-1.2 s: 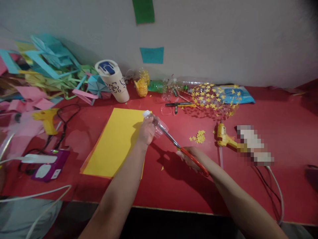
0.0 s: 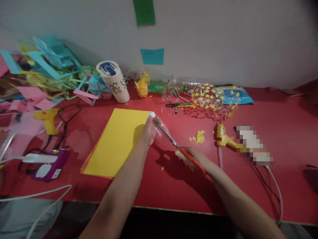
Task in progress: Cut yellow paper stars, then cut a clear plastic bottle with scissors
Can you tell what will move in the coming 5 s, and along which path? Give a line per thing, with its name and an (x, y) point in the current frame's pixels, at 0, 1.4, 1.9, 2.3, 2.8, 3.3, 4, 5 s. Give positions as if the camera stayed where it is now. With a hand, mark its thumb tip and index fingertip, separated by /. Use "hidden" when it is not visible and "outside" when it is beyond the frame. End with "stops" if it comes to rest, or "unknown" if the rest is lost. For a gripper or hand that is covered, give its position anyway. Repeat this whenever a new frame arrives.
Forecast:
red-handled scissors: (181, 149) (182, 148) (182, 148) (183, 147) (188, 149) (186, 149) stops
left hand: (149, 111)/(157, 117) (156, 113)/(162, 120) (156, 114)/(161, 119) (149, 112)/(156, 113) (148, 114)/(150, 116) (151, 114)/(152, 116) (151, 116)/(152, 115) (153, 117)/(152, 116)
right hand: (171, 154)/(184, 160) (170, 151)/(182, 158) (169, 152)/(181, 158) (173, 153)/(184, 157) (179, 154)/(192, 158) (177, 154)/(191, 158) (177, 154)/(190, 158) (174, 153)/(187, 158)

